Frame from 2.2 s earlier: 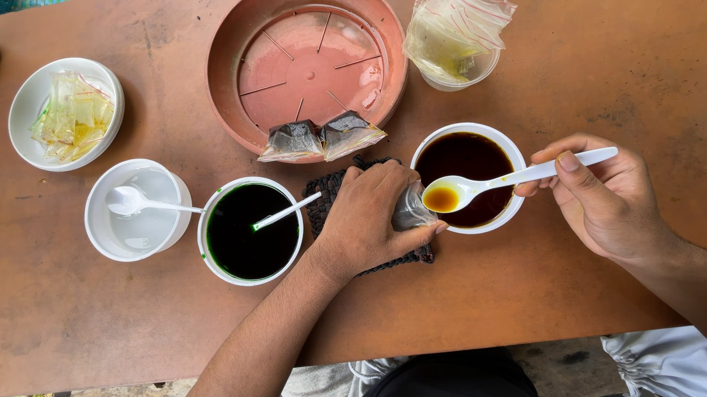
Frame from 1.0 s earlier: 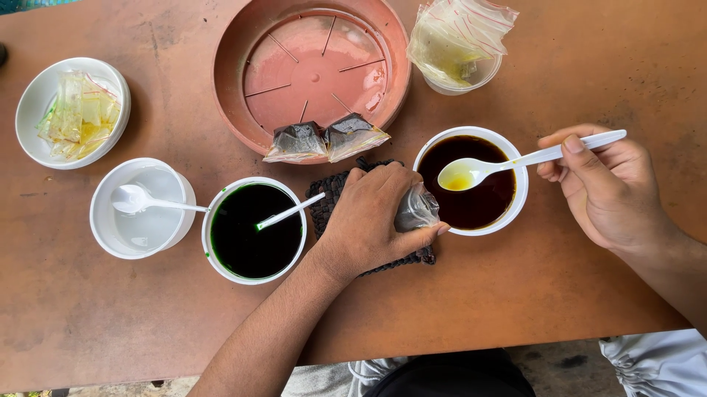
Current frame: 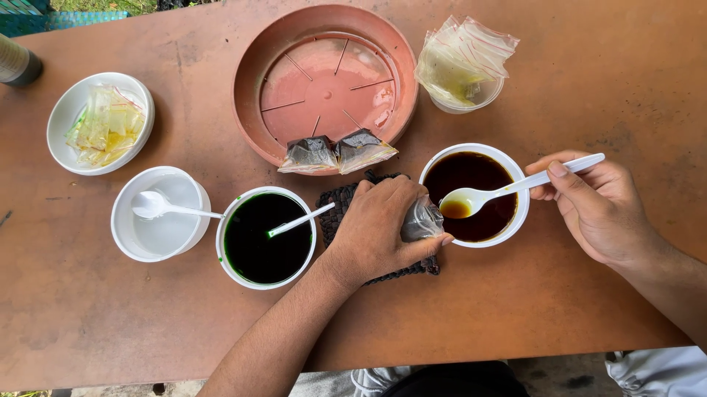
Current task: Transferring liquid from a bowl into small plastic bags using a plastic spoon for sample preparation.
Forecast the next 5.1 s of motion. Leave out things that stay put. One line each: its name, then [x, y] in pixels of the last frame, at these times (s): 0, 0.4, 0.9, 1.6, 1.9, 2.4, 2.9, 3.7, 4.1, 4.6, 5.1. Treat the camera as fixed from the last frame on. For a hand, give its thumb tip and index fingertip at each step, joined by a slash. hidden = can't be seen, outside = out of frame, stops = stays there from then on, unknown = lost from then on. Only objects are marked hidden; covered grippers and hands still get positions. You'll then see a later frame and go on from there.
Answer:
white plastic spoon with amber stain: [519, 185] [520, 195] [521, 195] [532, 184] [535, 185] [519, 198] [504, 223] [542, 175] [528, 185] [529, 194] [531, 194]
right hand: [553, 166]/[531, 171] [549, 172]/[528, 180] [551, 169]/[530, 179] [569, 158]/[550, 163] [575, 158]/[557, 164] [558, 186]/[539, 183] [537, 232]/[516, 219] [587, 155]/[566, 158] [562, 165]/[542, 168] [559, 166]/[537, 175] [563, 164]/[543, 173]

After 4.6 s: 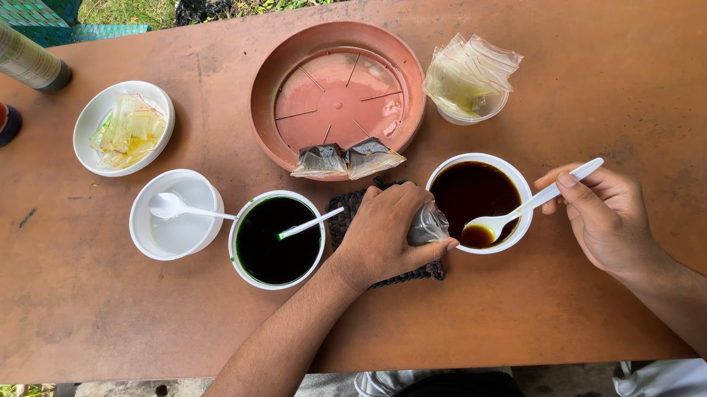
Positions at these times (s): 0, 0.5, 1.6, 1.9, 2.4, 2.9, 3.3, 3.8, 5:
white plastic spoon with amber stain: [532, 203] [534, 203] [541, 197] [543, 195] [534, 199] [511, 217] [508, 224] [536, 185] [529, 204]
right hand: [562, 176]/[540, 184] [566, 175]/[546, 183] [577, 168]/[557, 174] [583, 168]/[571, 167] [577, 179]/[566, 177] [548, 221]/[527, 210] [555, 234]/[529, 223] [584, 166]/[565, 168] [568, 172]/[546, 182]

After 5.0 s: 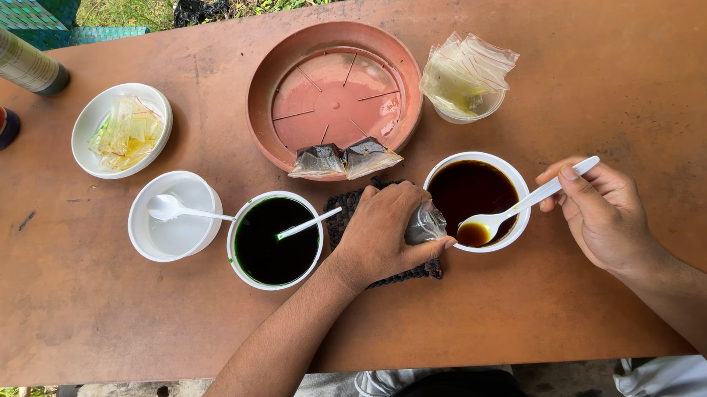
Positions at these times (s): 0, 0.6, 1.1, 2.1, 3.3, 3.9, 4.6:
white plastic spoon with amber stain: [527, 202] [537, 196] [519, 203] [538, 191] [524, 192] stops
small clear plastic zip bag: [425, 224] [426, 224] [423, 224] [426, 224] [446, 238] [431, 227] [413, 215]
right hand: [565, 170]/[543, 180] [581, 161]/[560, 171] [567, 190]/[548, 186] [588, 175]/[565, 174] [560, 171]/[538, 175] stops

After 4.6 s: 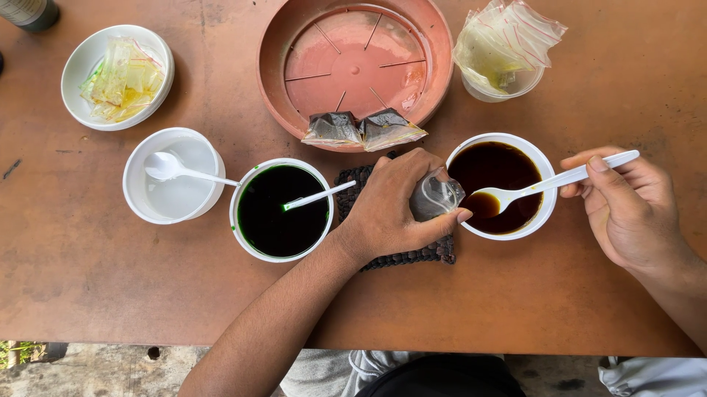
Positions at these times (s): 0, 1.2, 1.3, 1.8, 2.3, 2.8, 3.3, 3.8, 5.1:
white plastic spoon with amber stain: [550, 183] [549, 189] [551, 187] [567, 182] [560, 196] [545, 233] [579, 174] [548, 169] [566, 185]
small clear plastic zip bag: [435, 195] [438, 200] [440, 199] [445, 206] [456, 211] [460, 212] [446, 201] stops
left hand: [466, 217]/[441, 185] [469, 218]/[443, 192] [470, 216]/[445, 188] [473, 229]/[442, 187] [487, 229]/[460, 188] [486, 234]/[462, 193] [477, 225]/[447, 189] [473, 222]/[440, 183] [478, 227]/[445, 185]
right hand: [592, 160]/[568, 163] [598, 160]/[564, 169] [601, 159]/[568, 167] [625, 162]/[599, 164] [617, 184]/[587, 179] [576, 249]/[547, 228] [642, 161]/[611, 160] [598, 156]/[565, 157] [622, 157]/[592, 164]

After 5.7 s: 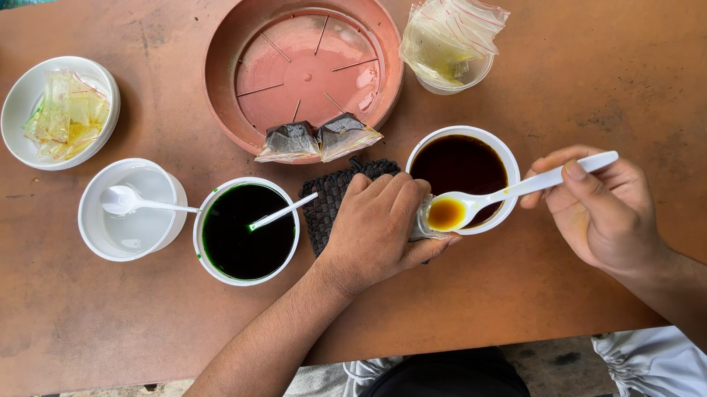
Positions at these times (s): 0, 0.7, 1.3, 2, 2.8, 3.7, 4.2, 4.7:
white plastic spoon with amber stain: [520, 189] [499, 225] [513, 154] [509, 175] [525, 170] [505, 207] [549, 162] [530, 152]
small clear plastic zip bag: [429, 218] [418, 209] [402, 198] [403, 198] [406, 205] [421, 213] [405, 205] [396, 203]
left hand: [457, 237]/[424, 197] [446, 231]/[415, 191] [434, 217]/[398, 183] [434, 218]/[398, 183] [436, 222]/[404, 198] [440, 231]/[418, 189] [434, 221]/[400, 181] [429, 222]/[389, 184]
right hand: [568, 170]/[536, 170] [542, 246]/[513, 234] [563, 136]/[534, 139] [551, 143]/[520, 157] [572, 138]/[551, 146] [540, 210]/[514, 192] [610, 135]/[577, 146] [583, 120]/[554, 138]

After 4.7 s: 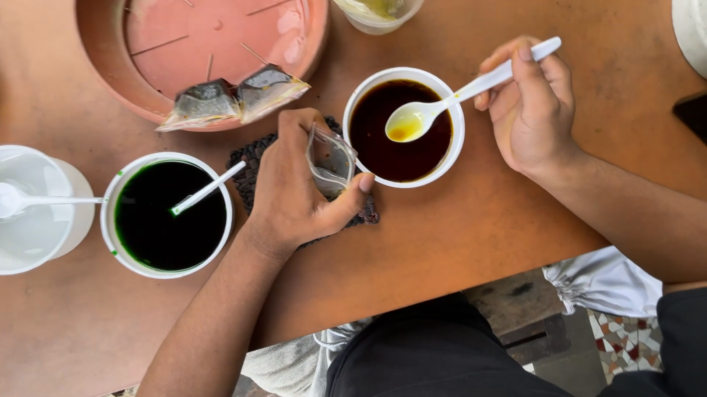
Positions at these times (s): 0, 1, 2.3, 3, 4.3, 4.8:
white plastic spoon with amber stain: [471, 89] [464, 92] [460, 95] [470, 114] [443, 177] [485, 75]
small clear plastic zip bag: [330, 161] [329, 155] [343, 156] [355, 160] [359, 164] [297, 147]
left hand: [368, 177]/[321, 140] [364, 164]/[327, 138] [376, 179]/[334, 141] [387, 183]/[347, 141] [390, 180]/[352, 139] [331, 151]/[300, 131]
right hand: [521, 46]/[493, 70] [509, 45]/[479, 74] [503, 54]/[489, 71] [522, 77]/[500, 85] [480, 188]/[461, 179] [537, 39]/[514, 55]

